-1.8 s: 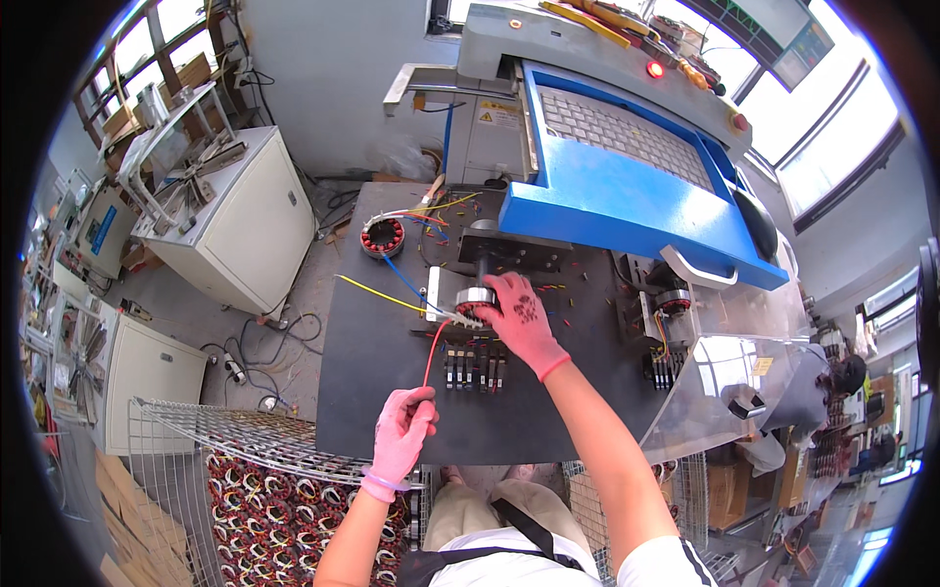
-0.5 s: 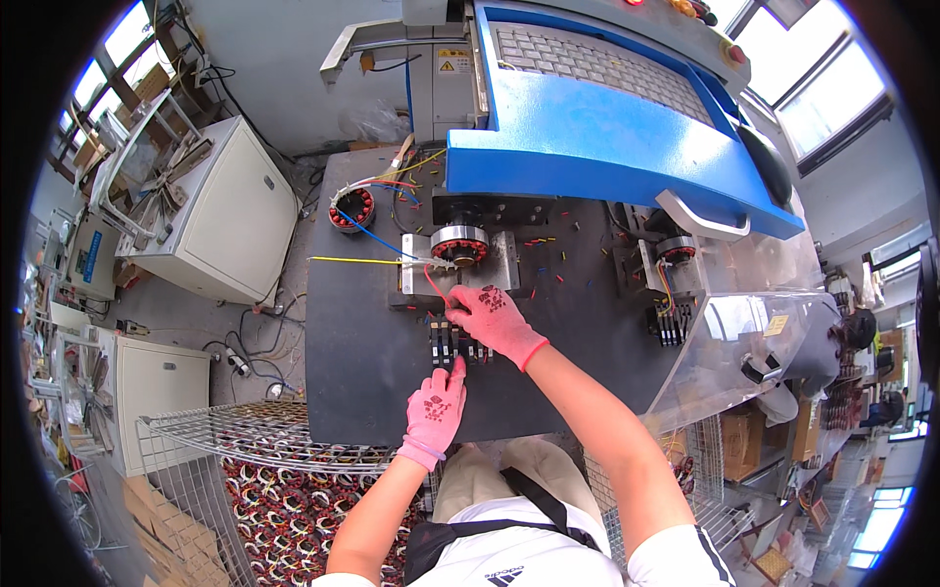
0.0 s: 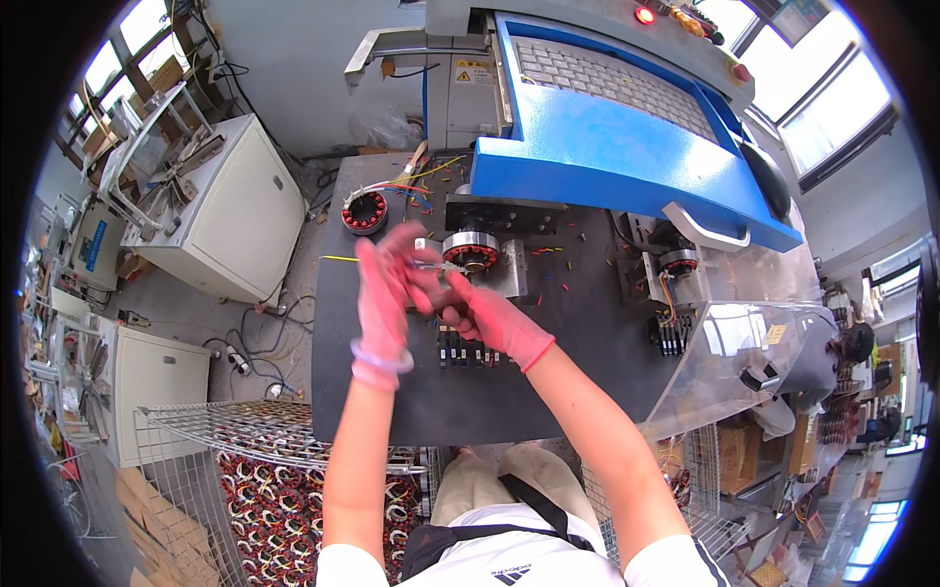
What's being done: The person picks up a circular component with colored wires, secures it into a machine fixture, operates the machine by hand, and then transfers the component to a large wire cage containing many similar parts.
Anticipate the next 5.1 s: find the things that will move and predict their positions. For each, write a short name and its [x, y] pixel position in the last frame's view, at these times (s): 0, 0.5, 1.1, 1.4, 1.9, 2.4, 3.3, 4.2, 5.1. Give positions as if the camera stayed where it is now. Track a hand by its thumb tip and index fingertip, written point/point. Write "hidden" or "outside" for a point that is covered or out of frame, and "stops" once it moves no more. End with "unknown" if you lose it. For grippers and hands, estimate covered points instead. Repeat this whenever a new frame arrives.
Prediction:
round stator with colored wires: [679, 261] [679, 261] [679, 261] [679, 261] [679, 261] [679, 261] [679, 261] [679, 261] [703, 414]
clear sliding safety cover: [739, 340] [739, 340] [739, 340] [739, 340] [739, 340] [739, 340] [613, 336] [469, 355] [469, 355]
left hand: [362, 247]/[421, 236] [461, 394]/[456, 361] [339, 265]/[352, 254] [436, 357]/[447, 338] [460, 399]/[446, 360] [428, 379]/[409, 354] [546, 473]/[534, 465] [666, 390]/[666, 357] [652, 407]/[678, 384]
right hand: [448, 288]/[440, 307] [458, 314]/[464, 311] [450, 316]/[454, 311] [428, 315]/[424, 326] [452, 318]/[461, 316] [467, 337]/[469, 326] [699, 419]/[690, 416] [643, 383]/[647, 349] [697, 390]/[695, 361]

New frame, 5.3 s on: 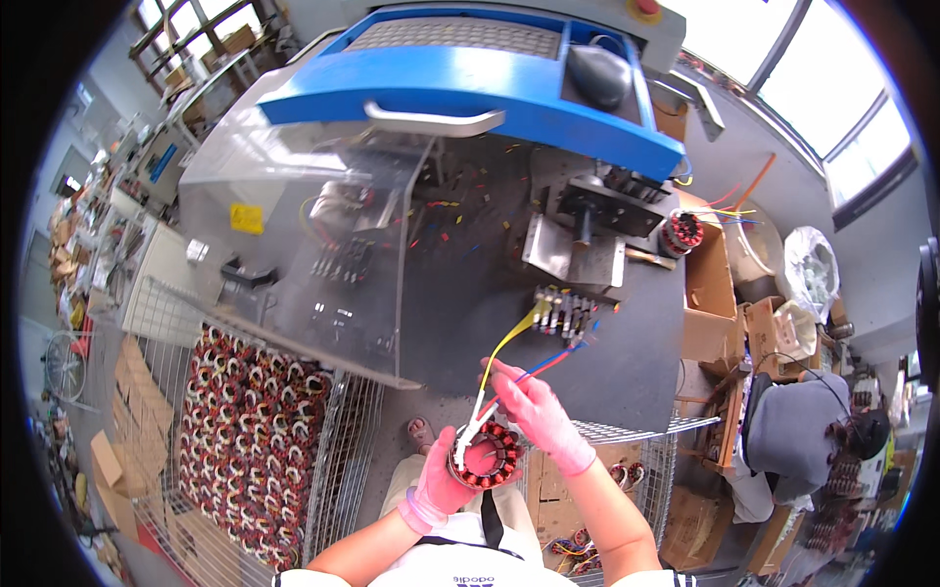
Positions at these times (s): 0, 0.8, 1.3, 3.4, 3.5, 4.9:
round stator with colored wires: [485, 455] outside [288, 554] hidden hidden hidden
round stator with colored wires: hidden hidden hidden [603, 519] [603, 519] [469, 533]
left hand: [444, 423]/[498, 421] [277, 582]/[284, 569] outside [548, 456]/[549, 425] [547, 456]/[549, 425] [454, 535]/[472, 508]
right hand: [497, 385]/[488, 370] outside [311, 561]/[310, 552] [571, 514]/[566, 516] [572, 515]/[567, 517] [480, 545]/[477, 517]

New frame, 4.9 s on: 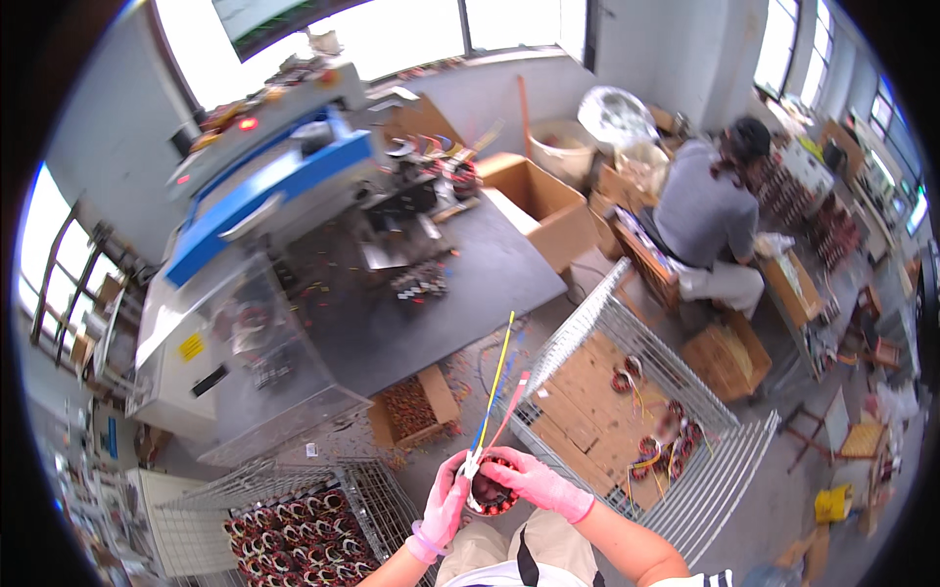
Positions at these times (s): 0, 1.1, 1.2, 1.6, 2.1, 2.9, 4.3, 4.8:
round stator with colored wires: [491, 483] [450, 361] [446, 346] [408, 276] [392, 237] [392, 237] [394, 237] [385, 230]
left hand: [461, 477]/[463, 452] [367, 434]/[353, 413] [373, 358]/[358, 344] [378, 325]/[385, 324] [404, 294]/[400, 291] [441, 342]/[428, 317] [335, 290]/[337, 288] [409, 304]/[399, 289]
right hand: [486, 468]/[477, 458] [424, 351]/[435, 329] [424, 338]/[436, 314] [407, 279]/[408, 259] [392, 238]/[390, 220] [400, 269]/[405, 268] [410, 236]/[398, 219] [385, 268]/[389, 275]

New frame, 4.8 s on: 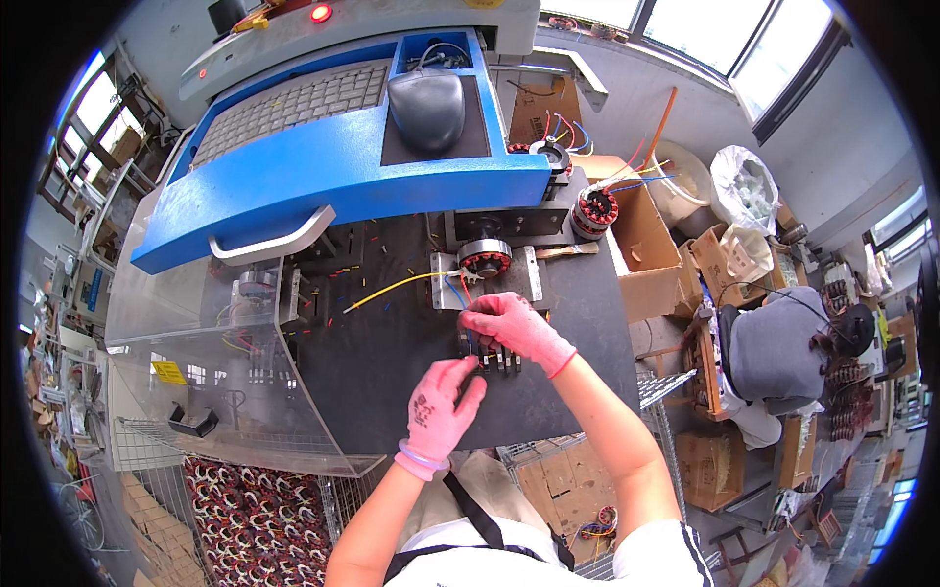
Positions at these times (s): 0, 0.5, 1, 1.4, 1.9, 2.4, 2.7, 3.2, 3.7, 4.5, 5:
round stator with colored wires: [256, 283] [256, 283] [256, 283] [256, 283] [256, 283] [256, 283] [256, 283] [256, 283] [256, 283] [233, 390] [315, 565]
clear sliding safety cover: [217, 371] [217, 371] [217, 371] [217, 371] [217, 371] [211, 372] [299, 354] [498, 312] [526, 337] stops
left hand: [479, 385]/[472, 359] [483, 401]/[476, 369] [345, 309]/[365, 296] [479, 400]/[465, 364] [476, 405]/[468, 370] [459, 484]/[464, 453] [383, 500]/[382, 485] [287, 430]/[267, 412] [288, 400]/[275, 374] [232, 422]/[255, 396] [301, 549]/[324, 526]
right hand: [464, 319]/[464, 325] [474, 328]/[480, 318] [451, 312]/[446, 330] [473, 324]/[479, 324] [467, 335]/[472, 328] [342, 482]/[339, 463] [451, 472]/[447, 463] [683, 396]/[655, 410] [256, 420]/[245, 372] [240, 383]/[247, 356] [290, 490]/[290, 480]

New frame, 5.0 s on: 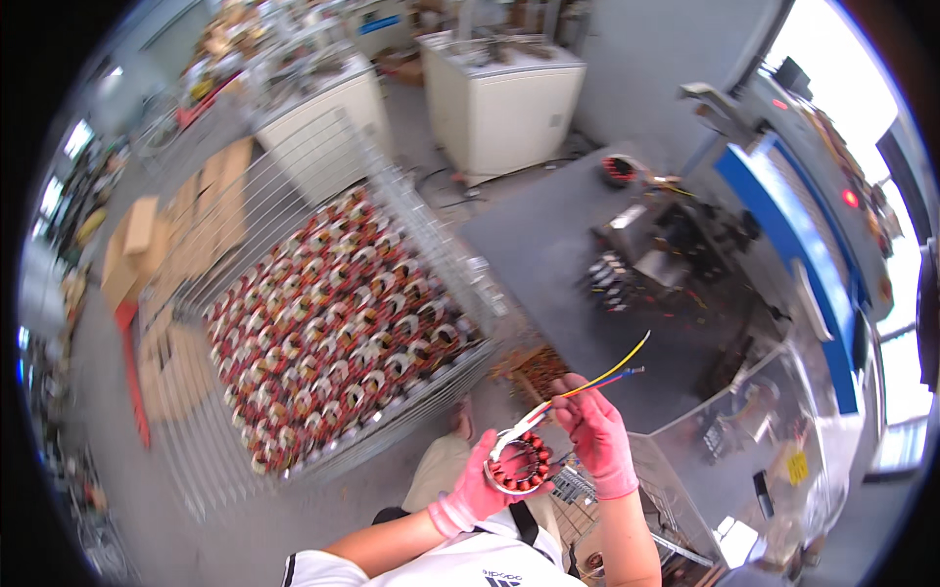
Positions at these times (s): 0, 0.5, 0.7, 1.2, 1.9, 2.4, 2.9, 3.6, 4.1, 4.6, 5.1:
round stator with colored wires: [519, 462] [360, 517] [299, 516] [292, 417] [300, 379] [305, 377] hidden hidden hidden hidden hidden
round stator with colored wires: hidden hidden hidden hidden hidden hidden hidden outside outside outside [465, 519]
left hand: [486, 427]/[538, 434] [350, 491]/[386, 481] [305, 501]/[327, 496] [295, 525]/[306, 516] [338, 539]/[343, 531] [318, 535]/[325, 525] [320, 513]/[331, 502] [573, 546]/[586, 527] [574, 540]/[586, 526] [535, 583]/[537, 571] [458, 515]/[455, 480]
right hand: [586, 392]/[568, 378] [372, 507]/[372, 500] [321, 537]/[329, 523] [297, 430]/[308, 424] [298, 381]/[311, 384] [302, 378]/[311, 377] [512, 495]/[513, 490] outside [527, 579]/[520, 581] outside [484, 563]/[556, 571]

